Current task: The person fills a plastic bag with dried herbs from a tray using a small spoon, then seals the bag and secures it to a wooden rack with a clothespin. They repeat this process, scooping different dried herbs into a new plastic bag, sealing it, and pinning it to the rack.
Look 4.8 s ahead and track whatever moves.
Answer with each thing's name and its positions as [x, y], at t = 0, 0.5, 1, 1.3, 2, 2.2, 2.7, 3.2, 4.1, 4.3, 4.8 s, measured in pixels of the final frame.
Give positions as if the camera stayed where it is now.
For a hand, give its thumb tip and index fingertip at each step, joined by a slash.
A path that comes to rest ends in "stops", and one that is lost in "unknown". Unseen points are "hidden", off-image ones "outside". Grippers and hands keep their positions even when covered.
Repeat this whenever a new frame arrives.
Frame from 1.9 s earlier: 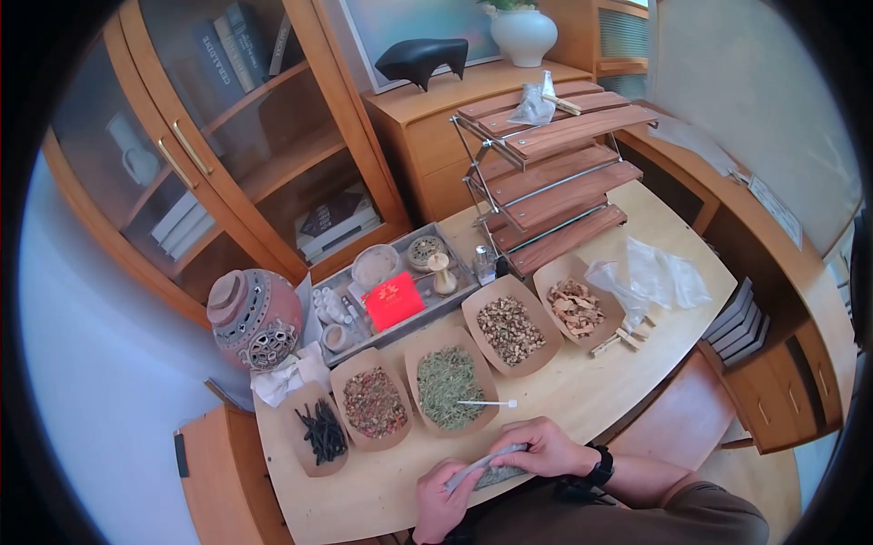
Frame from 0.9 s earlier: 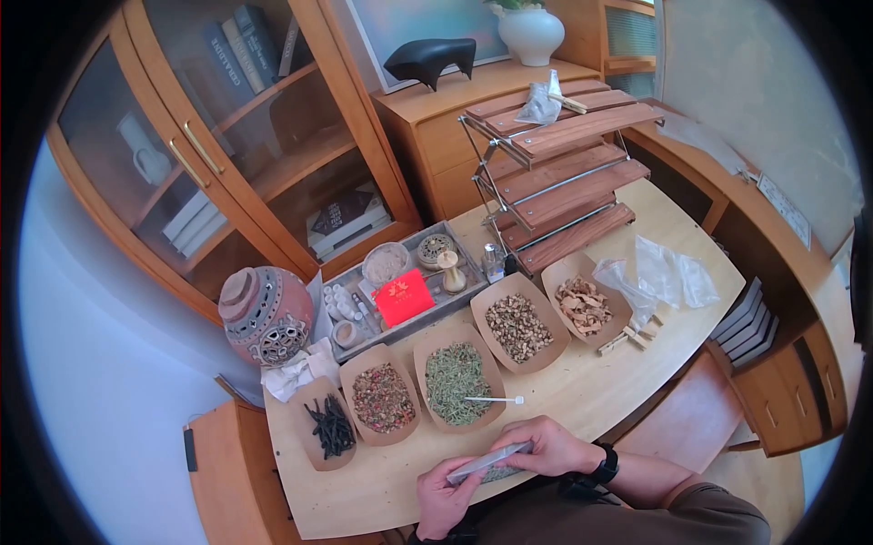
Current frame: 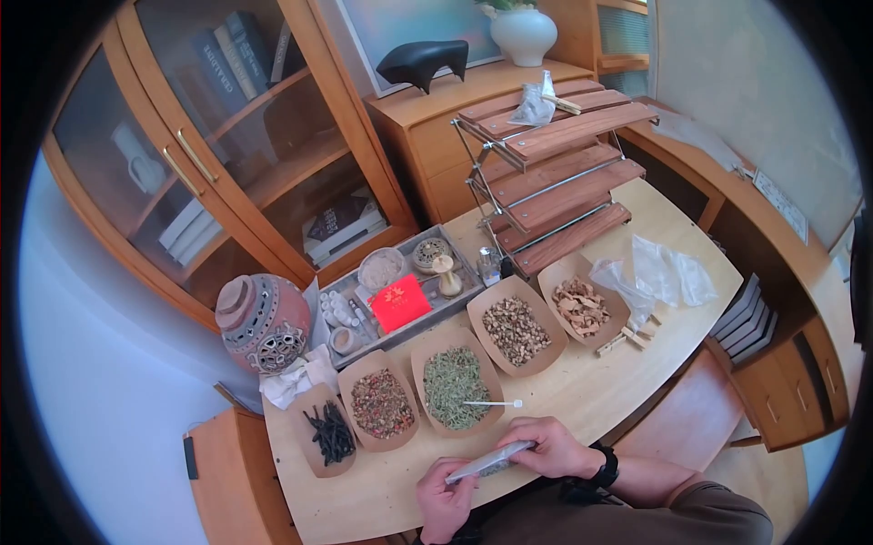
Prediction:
plastic bag of green herbs: [490, 462] [485, 461] [499, 462] [500, 458] [476, 481] [498, 484] [564, 462] [631, 429] [615, 392] [609, 388] [606, 397]
wooden clothespin: [634, 338] [634, 338] [634, 338] [634, 338] [634, 338] [634, 338] [634, 338] [634, 338] [632, 336] [635, 336] [638, 387]
left hand: [470, 469]/[469, 468] [470, 469]/[471, 465] [467, 466]/[469, 460] [478, 470]/[472, 460] [464, 471]/[466, 464] [488, 479]/[494, 467] [562, 456]/[564, 446] [610, 427]/[622, 423] [606, 399]/[607, 378] [602, 397]/[602, 379] [602, 394]/[600, 391]
right hand: [507, 457]/[495, 449] [499, 466]/[488, 449] [504, 469]/[489, 458] [501, 461]/[487, 447] [499, 475]/[487, 475] [529, 474]/[515, 473] [589, 460]/[582, 449] [640, 426]/[628, 418] [635, 352]/[644, 338] [642, 345]/[646, 337] [643, 393]/[640, 380]

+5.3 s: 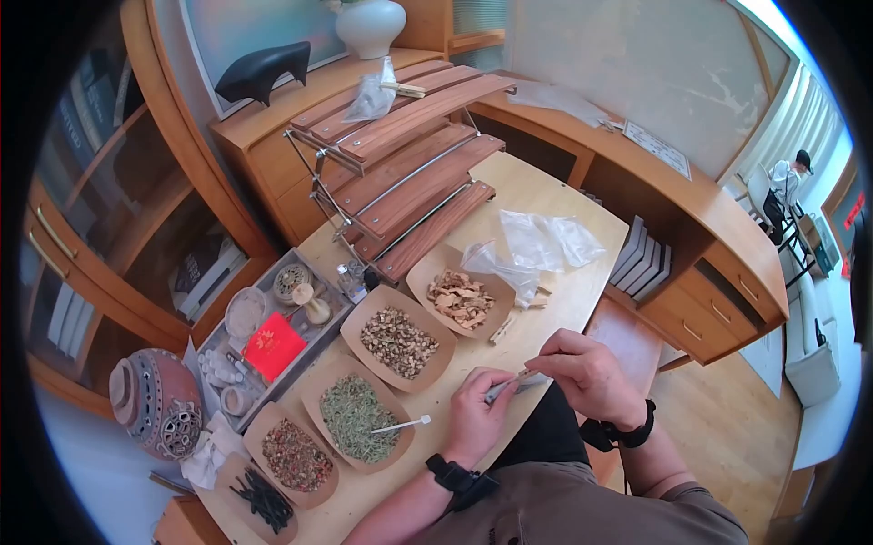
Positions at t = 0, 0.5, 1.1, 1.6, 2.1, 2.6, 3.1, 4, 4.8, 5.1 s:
plastic bag of green herbs: [516, 386] [514, 386] [514, 388] [521, 380] [530, 368] [505, 201] [479, 244] [392, 71] [366, 104] [356, 102]
plastic bag of brown herb pieces: [371, 97] [371, 97] [371, 97] [371, 97] [371, 97] [371, 97] [371, 97] [371, 97] [371, 97] [388, 75]
wooden clothespin: [527, 373] [526, 369] [525, 373] [523, 361] [535, 346] [520, 170] [486, 217] [412, 41] [368, 84] [360, 89]
right hand: [552, 373]/[534, 366] [535, 375]/[531, 360] [534, 370]/[530, 360] [543, 381]/[540, 354] [544, 368]/[538, 363] [534, 197]/[520, 187] [505, 231]/[495, 226] [427, 55]/[419, 53] [387, 91]/[386, 86] [382, 61]/[386, 60]

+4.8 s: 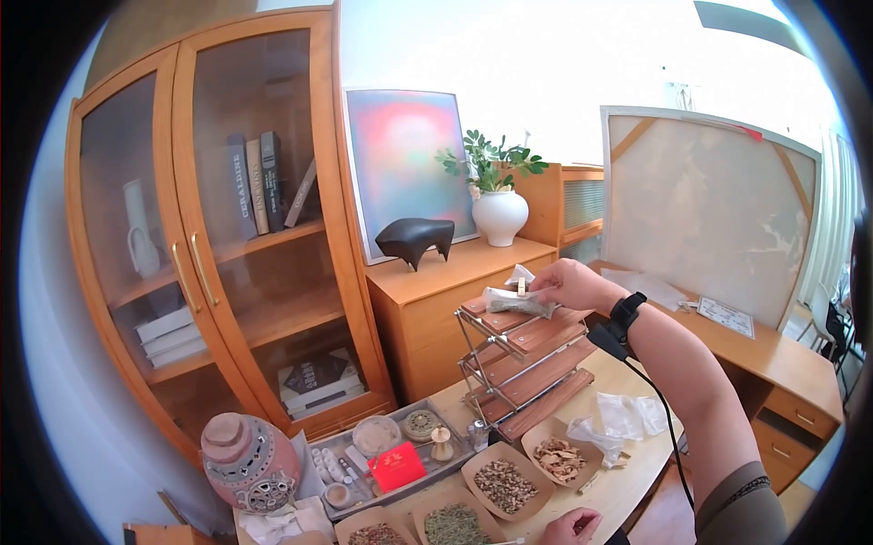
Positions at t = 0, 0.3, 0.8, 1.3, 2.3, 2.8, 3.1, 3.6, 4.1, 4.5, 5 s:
plastic bag of brown herb pieces: [520, 275] [538, 285] [531, 280] [553, 282] [590, 289] [559, 284] [560, 284] [627, 312] [597, 515] [613, 529] [615, 525]
wooden clothespin: [521, 287] [516, 292] [516, 292] [516, 292] [502, 290] [503, 289] [503, 289] [503, 289] hidden hidden hidden
wooden clothespin: hidden hidden hidden hidden hidden hidden hidden hidden [629, 492] [635, 506] [638, 509]
left hand: [595, 520]/[593, 518] [595, 520]/[593, 519] [596, 521]/[592, 520] [594, 521]/[591, 519] [595, 520]/[591, 521] [595, 519]/[593, 518] [594, 520]/[593, 519] [596, 519]/[593, 516] [589, 518]/[599, 506] [599, 519]/[617, 512] [609, 538]/[612, 517]
right hand: [537, 298]/[535, 293] [536, 275]/[536, 272] [553, 291]/[552, 281] [570, 290]/[572, 282] [540, 300]/[519, 295] [566, 303]/[569, 284] [577, 300]/[569, 283] [650, 333]/[636, 310] [617, 531]/[616, 505] [634, 512]/[626, 508] [643, 509]/[635, 515]

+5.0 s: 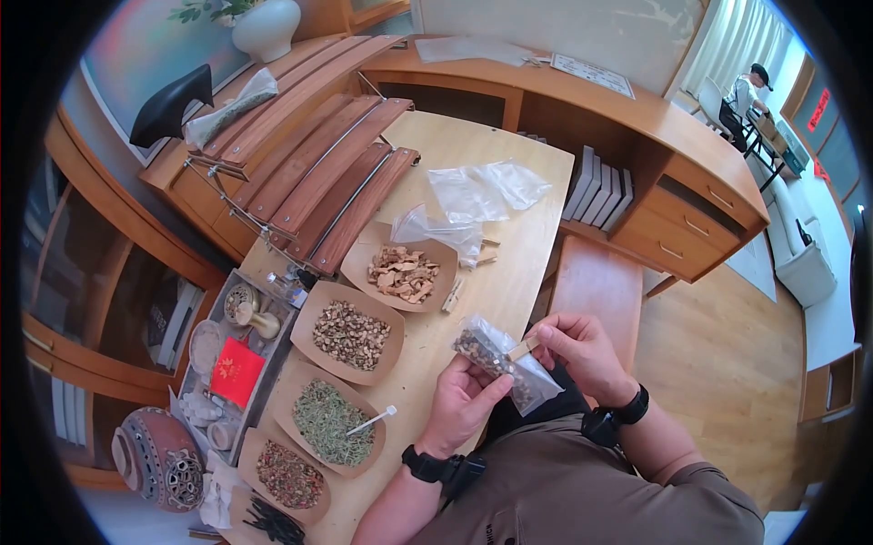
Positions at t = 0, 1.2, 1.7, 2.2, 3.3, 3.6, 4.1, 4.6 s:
plastic bag of brown herb pieces: [505, 364] [500, 368] [500, 367] [501, 366] [406, 491] [405, 495] [396, 503] [394, 489]
wooden clothespin: [525, 347] [519, 351] [520, 350] [532, 335] [455, 330] [452, 321] stops
left hand: [506, 381]/[499, 347] [509, 377]/[503, 352] [509, 380]/[502, 352] [505, 380]/[499, 353] [422, 484]/[406, 476] [422, 485]/[411, 481] [416, 486]/[411, 473] [418, 486]/[414, 469]
right hand: [540, 330]/[531, 338] [535, 330]/[525, 354] [532, 324]/[518, 349] [550, 312]/[527, 338] [465, 340]/[454, 318] [465, 334]/[450, 310] [428, 475]/[408, 469] [417, 467]/[403, 457]

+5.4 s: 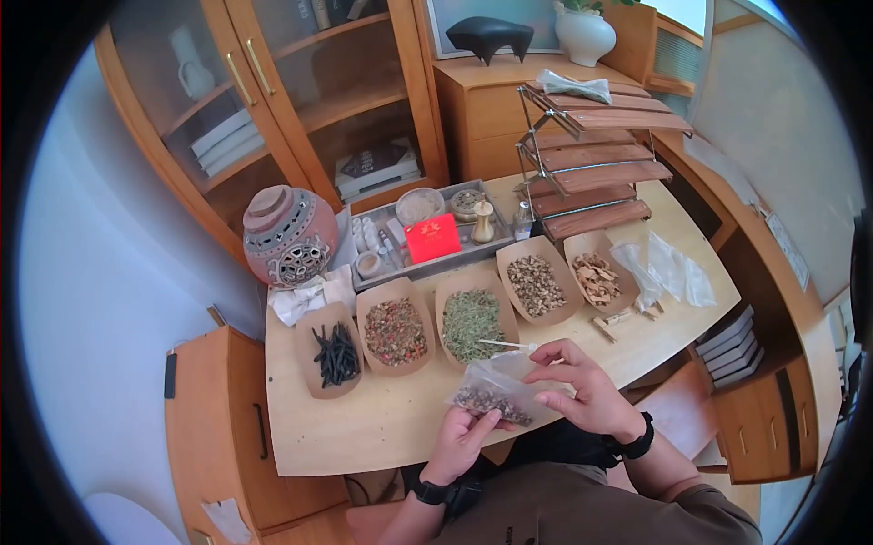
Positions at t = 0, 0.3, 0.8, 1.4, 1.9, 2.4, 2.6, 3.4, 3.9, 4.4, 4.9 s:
plastic bag of brown herb pieces: [502, 390] [506, 401] [501, 410] [524, 398] [524, 393] [516, 394] [504, 390] [452, 379] [477, 392] [456, 415] [454, 413]
left hand: [496, 410]/[502, 391] [458, 399]/[489, 383] [455, 399]/[489, 386] [495, 408]/[504, 401] [496, 407]/[505, 396] [490, 405]/[467, 368] [483, 410]/[445, 367] [467, 423]/[419, 376] [480, 434]/[432, 378] [476, 438]/[416, 384] [474, 435]/[416, 386]
right hand: [536, 397]/[531, 380] [529, 425]/[518, 414] [538, 440]/[519, 413] [551, 454]/[547, 419] [538, 444]/[530, 417] [539, 439]/[537, 422] [523, 440]/[522, 422] [480, 425]/[464, 403] [516, 438]/[490, 413] [523, 449]/[496, 438] [519, 447]/[486, 422]

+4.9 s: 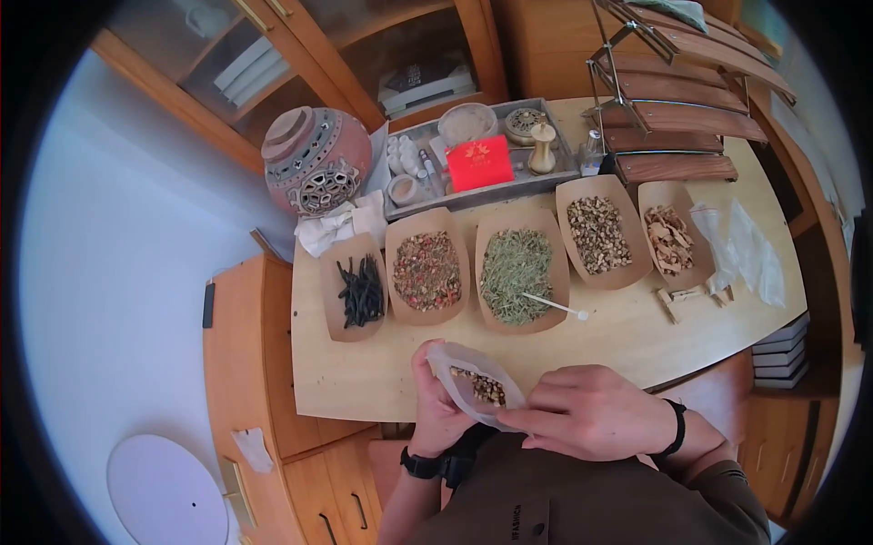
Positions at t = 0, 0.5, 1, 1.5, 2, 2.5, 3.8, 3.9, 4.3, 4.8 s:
plastic bag of brown herb pieces: [475, 386] [475, 391] [464, 389] [466, 379] [469, 376] stops
right hand: [537, 445]/[505, 414] [585, 395]/[588, 390] [607, 355]/[633, 376] [598, 357]/[624, 377] stops

